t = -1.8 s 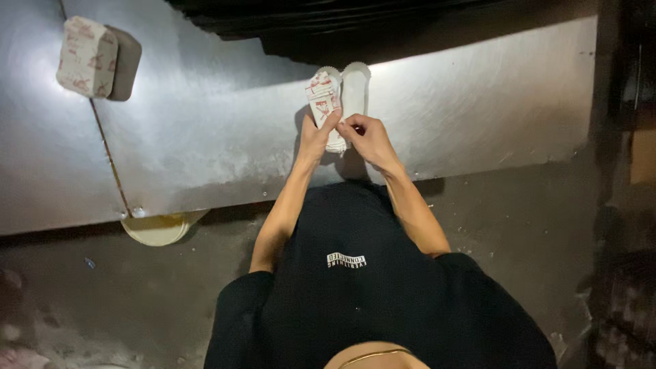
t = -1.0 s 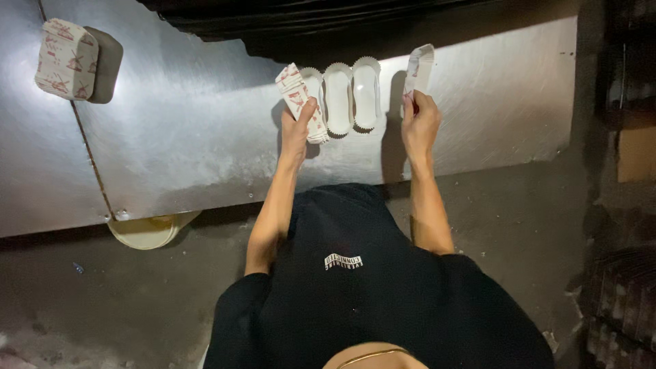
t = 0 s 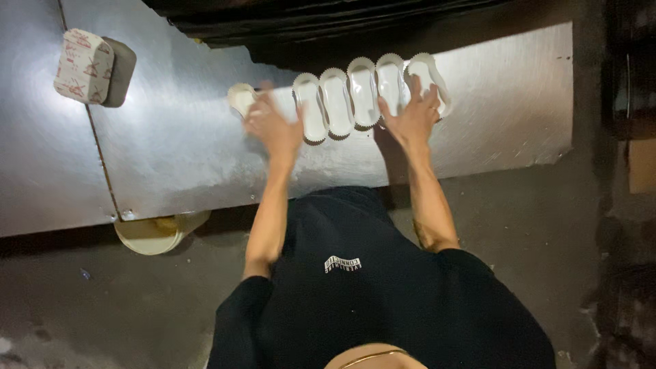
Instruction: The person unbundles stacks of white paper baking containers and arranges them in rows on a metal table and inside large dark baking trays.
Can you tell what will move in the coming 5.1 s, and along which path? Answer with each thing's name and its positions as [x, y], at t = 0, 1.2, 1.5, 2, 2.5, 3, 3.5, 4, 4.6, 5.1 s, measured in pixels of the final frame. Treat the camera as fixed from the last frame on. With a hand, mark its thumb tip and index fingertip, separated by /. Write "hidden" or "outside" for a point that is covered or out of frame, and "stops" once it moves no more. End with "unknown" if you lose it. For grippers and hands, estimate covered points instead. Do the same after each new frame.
small stack of red-printed paper cups: [246, 103] [239, 145] [239, 145] [233, 138] [253, 142] [232, 141] [246, 135] [264, 135] [281, 136] [292, 139]
white paper baking cup: [393, 84] outside outside outside outside hidden hidden hidden hidden hidden
white paper baking cup: [428, 84] [527, 4] outside hidden hidden hidden hidden hidden hidden hidden
white paper baking cup: hidden hidden hidden hidden hidden [208, 153] [224, 145] stops
white paper baking cup: hidden hidden hidden hidden hidden hidden [262, 136] [229, 143] stops
white paper baking cup: hidden hidden hidden hidden hidden hidden hidden [300, 144] [252, 146] [252, 146]
white paper baking cup: hidden hidden hidden hidden hidden hidden hidden hidden [297, 143] [316, 120]
left hand: [302, 107]/[265, 90] [388, 38]/[372, 7] [185, 160]/[191, 147] [225, 151]/[234, 144] [265, 147]/[264, 132] [244, 140]/[251, 131] [262, 133]/[269, 126] [288, 134]/[293, 129] [305, 134]/[308, 126] [322, 134]/[316, 119]
right hand: [385, 100]/[419, 76] outside [330, 129]/[328, 115] [267, 157]/[264, 134] [272, 152]/[276, 157] [273, 148]/[287, 129] [335, 123]/[334, 120] [347, 137]/[346, 140] [332, 141]/[334, 145] [328, 145]/[326, 144]

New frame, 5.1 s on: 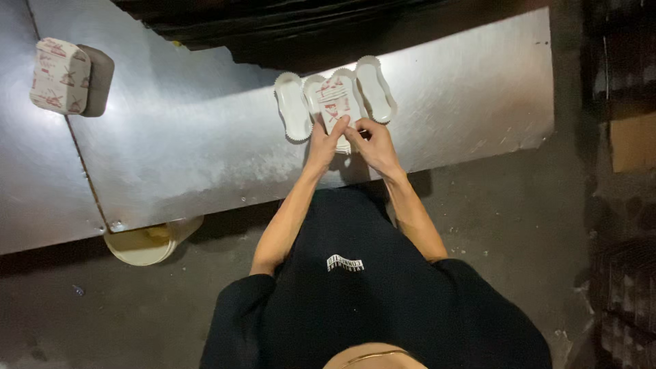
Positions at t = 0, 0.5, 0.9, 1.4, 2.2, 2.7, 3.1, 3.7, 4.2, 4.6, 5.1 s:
small stack of red-printed paper cups: [334, 113] [296, 113] [303, 119] [297, 124] [229, 122] [173, 95] [173, 95] [219, 127] [252, 135] [242, 136] [267, 129]
white paper baking cup: [292, 107] [292, 107] [292, 107] [292, 107] [292, 107] [287, 72] [259, 39] [225, 2] stops
white paper baking cup: [316, 92] [316, 92] [316, 92] [316, 92] [316, 92] [316, 96] [292, 51] [267, 3] stops
white paper baking cup: [348, 87] [348, 87] [348, 87] [348, 87] [348, 87] [348, 96] outside outside stops
white paper baking cup: [375, 89] [375, 89] [375, 89] [375, 89] [375, 89] [381, 81] [366, 45] outside stops
white paper baking cup: hidden [387, 73] [399, 79] [399, 79] [402, 81] [395, 82] outside outside stops
white paper baking cup: hidden hidden hidden hidden hidden hidden hidden hidden hidden [314, 103] [290, 93]
left hand: [345, 118]/[337, 105] [300, 113]/[306, 104] [321, 122]/[313, 108] [318, 126]/[312, 111] [252, 118]/[218, 113] [322, 112]/[303, 78] unknown
right hand: [350, 130]/[346, 130] [373, 100]/[385, 84] [323, 135]/[319, 137] [319, 141]/[317, 144] [364, 118]/[386, 85] [376, 115]/[385, 104] outside [259, 144]/[256, 124] [293, 141]/[289, 141] [316, 122]/[319, 117] [319, 130]/[320, 133]

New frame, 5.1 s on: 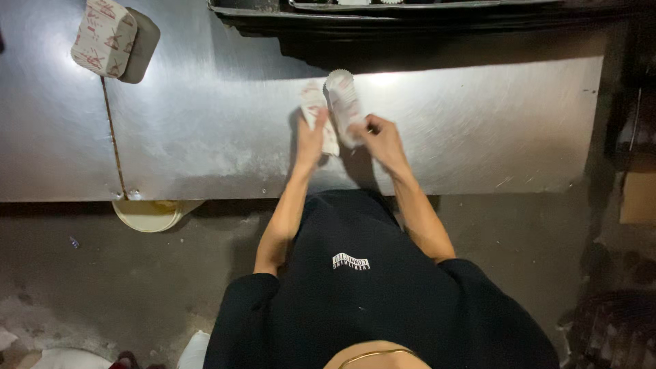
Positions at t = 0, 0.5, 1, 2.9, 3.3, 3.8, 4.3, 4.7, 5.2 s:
small stack of red-printed paper cups: [319, 118] [344, 114] [372, 101] [314, 129] [314, 129] [277, 142] [256, 160] [253, 159] [256, 154]
white paper baking cup: [348, 115] [368, 99] hidden outside outside stops
white paper baking cup: hidden hidden [399, 95] outside outside stops
left hand: [323, 110]/[326, 112] [346, 109]/[345, 103] [375, 100]/[364, 90] outside [392, 72]/[389, 51] [273, 145]/[264, 135] [271, 140]/[274, 132] [269, 138]/[275, 133] [277, 132]/[277, 124]
right hand: [353, 131]/[353, 134] [354, 136]/[355, 139] [373, 127]/[367, 127] outside [603, 21]/[607, 16] [304, 149]/[303, 128] [295, 164]/[298, 165] [285, 162]/[286, 162] [307, 146]/[304, 145]

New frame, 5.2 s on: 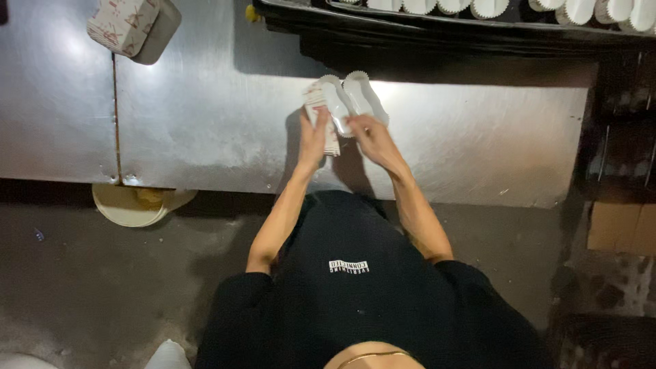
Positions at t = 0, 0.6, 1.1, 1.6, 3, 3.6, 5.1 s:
small stack of red-printed paper cups: [321, 119] [340, 116] [349, 111] [341, 99] [424, 92] [442, 97] [284, 99]
white paper baking cup: hidden hidden hidden hidden [490, 91] [463, 103] [463, 103]
white paper baking cup: hidden hidden hidden hidden hidden [512, 92] [493, 99]
left hand: [323, 107]/[319, 102] [342, 110]/[336, 97] [344, 103]/[343, 95] [329, 87]/[328, 77] [426, 83]/[416, 78] [446, 87]/[434, 76] [281, 87]/[283, 79]
right hand: [351, 124]/[345, 124] [356, 137]/[352, 141] [385, 122]/[381, 124] [458, 97]/[456, 96] [487, 107]/[487, 103] [508, 111]/[513, 107] [557, 105]/[572, 92]

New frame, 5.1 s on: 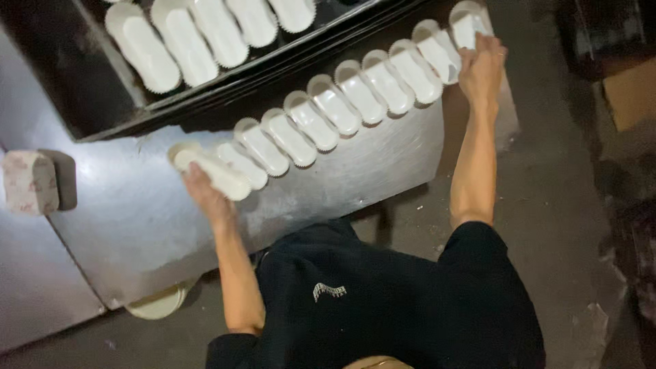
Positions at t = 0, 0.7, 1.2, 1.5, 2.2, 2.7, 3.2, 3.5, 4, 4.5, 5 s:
small stack of red-printed paper cups: [210, 171] [199, 214] [199, 214] [199, 214] [199, 214] [199, 214] [199, 214] [199, 214] [168, 217] [245, 195] [232, 197]
tall stack of red-printed paper cups: [30, 182] [30, 182] [30, 182] [30, 182] [30, 182] [30, 182] [30, 182] [30, 182] [30, 182] [33, 185] [82, 210]
white paper baking cup: [244, 166] [218, 163] [141, 160] [120, 136] [85, 93] stops
white paper baking cup: [261, 147] [248, 155] [190, 160] [124, 44] [122, 79] stops
white paper baking cup: [289, 136] [276, 144] [250, 144] [152, 33] [154, 63] stops
white paper baking cup: [312, 121] [293, 127] [265, 116] [239, 96] [190, 61] stops
white paper baking cup: [335, 106] [313, 121] [275, 107] [219, 8] [224, 39] stops
white paper baking cup: [360, 92] [360, 92] [360, 92] [360, 92] [339, 81] [355, 79] outside [273, 18] stops
white paper baking cup: [387, 82] [387, 82] [387, 82] [387, 82] [370, 77] [386, 87] outside [302, 31] stops
white paper baking cup: [415, 72] [415, 72] [415, 72] [415, 72] [415, 72] [415, 75] [367, 45] [329, 21] stops
white paper baking cup: [438, 51] [438, 51] [438, 51] [438, 51] [418, 45] [430, 48] [386, 28] [348, 12] stops
white paper baking cup: [470, 28] [438, 60] [438, 60] [438, 60] [446, 24] [452, 41] [416, 18] [391, 2] stops
left hand: [199, 165]/[204, 153] [271, 161]/[232, 146] [205, 180]/[168, 162] [98, 38]/[90, 34] [382, 110]/[369, 78] [377, 101]/[376, 96] outside [246, 109]/[226, 94] [42, 238]/[31, 240] [73, 186]/[57, 182] [215, 224]/[210, 203]
right hand: [469, 51]/[478, 32] [295, 157]/[304, 135] [280, 153]/[284, 137] [168, 17]/[177, 2] [422, 63]/[444, 29] [429, 79]/[436, 68] unknown

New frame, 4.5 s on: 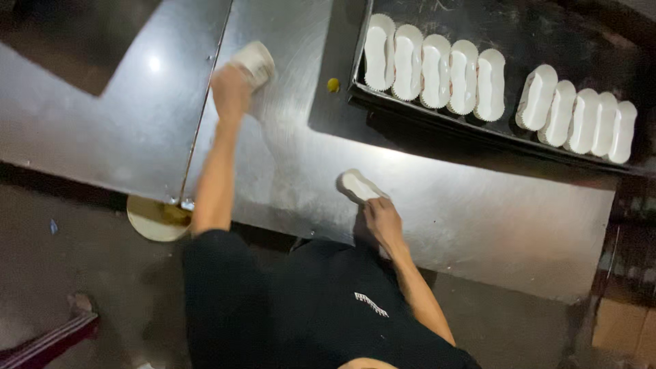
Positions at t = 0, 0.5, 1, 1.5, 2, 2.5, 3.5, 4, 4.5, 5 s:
small stack of red-printed paper cups: [364, 190] [356, 184] [336, 175] [346, 169] hidden hidden hidden hidden hidden hidden
tall stack of red-printed paper cups: [249, 68] [280, 116] [280, 116] [280, 116] [295, 93] [320, 134] [349, 144] stops
small stack of red-printed paper cups: hidden hidden hidden hidden hidden [369, 141] [410, 175] [392, 183] stops
white paper baking cup: hidden hidden [395, 178] [402, 161] [402, 161] [402, 161] [402, 161] [404, 154] [453, 143] outside
white paper baking cup: hidden hidden hidden [406, 171] [411, 160] [411, 160] [411, 160] [411, 160] [418, 169] outside
white paper baking cup: hidden hidden hidden hidden [446, 170] [448, 168] [448, 168] [448, 168] [477, 178] outside
white paper baking cup: hidden hidden hidden hidden hidden hidden [466, 162] [455, 166] [482, 170] outside
white paper baking cup: hidden hidden hidden hidden hidden hidden [450, 173] [482, 178] [491, 184] outside
left hand: [253, 88]/[245, 76] [363, 199]/[357, 179] [350, 175]/[347, 166] [358, 169]/[357, 163] [290, 93]/[270, 65] [315, 126]/[286, 117] [352, 160]/[342, 154] [363, 167]/[348, 144] [396, 170]/[390, 140] outside
right hand: [366, 207]/[368, 204] [365, 201]/[366, 205] [378, 188]/[380, 183] [392, 189]/[394, 187] [421, 180]/[425, 169] [340, 145]/[337, 145] [448, 190]/[441, 193] [435, 175]/[466, 167] [459, 192]/[465, 186] outside

